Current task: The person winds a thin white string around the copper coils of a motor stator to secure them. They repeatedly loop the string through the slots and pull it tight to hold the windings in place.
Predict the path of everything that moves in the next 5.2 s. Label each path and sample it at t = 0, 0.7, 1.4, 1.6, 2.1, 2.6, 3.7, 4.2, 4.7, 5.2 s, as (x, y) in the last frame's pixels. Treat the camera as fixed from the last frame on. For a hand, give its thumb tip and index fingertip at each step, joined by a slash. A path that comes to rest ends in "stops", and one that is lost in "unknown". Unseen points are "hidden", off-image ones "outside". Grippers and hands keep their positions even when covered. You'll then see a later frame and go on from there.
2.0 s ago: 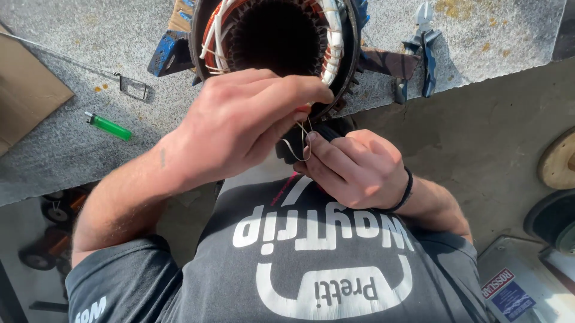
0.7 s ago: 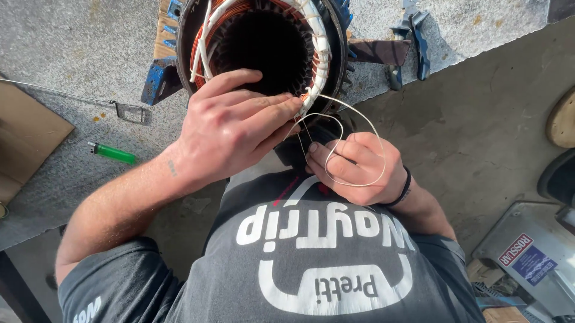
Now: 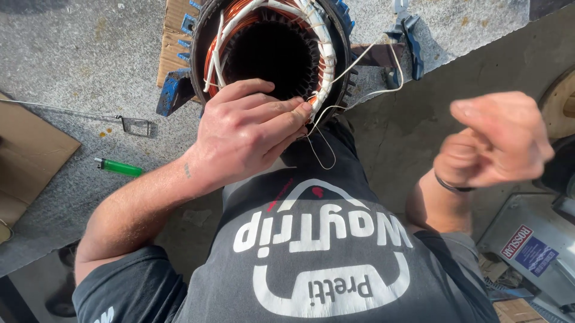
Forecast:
thin white string: (368, 94) (374, 138) (246, 32) (255, 87) (373, 218) (349, 199) (363, 189) (357, 196) (348, 174) (349, 154)
left hand: (304, 129)/(307, 112) (302, 125)/(310, 112) (306, 132)/(299, 126) (294, 130)/(293, 123) (306, 123)/(300, 124) (342, 156)/(330, 140) (346, 173)/(309, 155) (331, 182)/(294, 168) (321, 149)/(276, 143) (315, 139)/(271, 130)
right hand: (430, 145)/(456, 102) (496, 206)/(462, 190) (305, 58)/(268, 73) (296, 112)/(259, 114) (474, 150)/(405, 151) (519, 215)/(441, 205) (487, 266)/(499, 250) (475, 286)/(473, 266) (540, 216)/(481, 204) (523, 218)/(459, 208)

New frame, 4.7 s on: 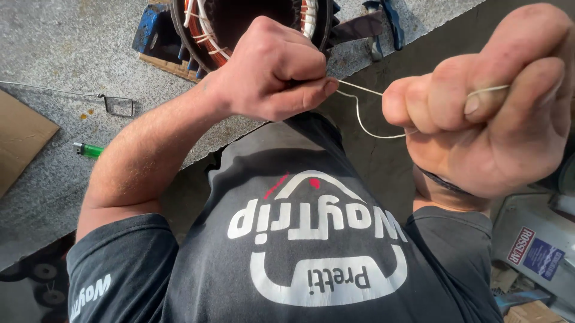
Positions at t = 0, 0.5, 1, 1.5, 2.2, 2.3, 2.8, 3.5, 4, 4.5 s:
thin white string: (361, 94) (360, 80) (361, 94) (332, 78) (347, 97) (345, 96) (304, 102) (319, 101) (310, 87) (312, 111)
left hand: (331, 83)/(286, 82) (324, 77)/(280, 74) (316, 86)/(271, 80) (311, 99)/(296, 80) (306, 88)/(293, 70) (298, 83)/(289, 72) (287, 90)/(292, 58) (295, 94)/(299, 67) (298, 87)/(297, 68) (300, 82)/(296, 70)
right hand: (561, 74)/(498, 96) (542, 97)/(474, 117) (447, 152)/(425, 134) (311, 78)/(310, 51) (326, 88)/(329, 78) (321, 84)/(325, 72) (284, 87)/(296, 78) (317, 132)/(323, 117) (292, 116)/(302, 99) (308, 138)/(310, 124)

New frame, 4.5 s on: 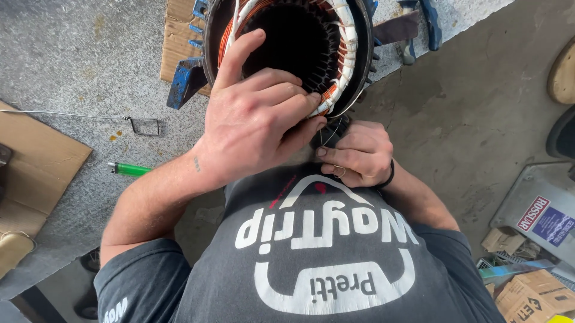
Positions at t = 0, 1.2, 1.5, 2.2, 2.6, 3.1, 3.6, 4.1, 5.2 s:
thin white string: (325, 139) (298, 124) (297, 120) (323, 157) (331, 152) (327, 164) (349, 169) (310, 109) (325, 117)
left hand: (313, 121)/(308, 107) (284, 123)/(297, 100) (275, 119)/(298, 95) (278, 107)/(303, 93) (270, 99)/(297, 85) (272, 96)/(298, 81) (270, 99)/(296, 84) (282, 116)/(301, 84) (295, 79)/(299, 67)
right hand: (321, 168)/(324, 154) (304, 121)/(317, 116) (286, 128)/(314, 115) (345, 245)/(330, 209) (397, 282)/(350, 227) (423, 321)/(370, 273) (467, 310)/(419, 274) (303, 131)/(329, 129) (360, 204)/(334, 201)

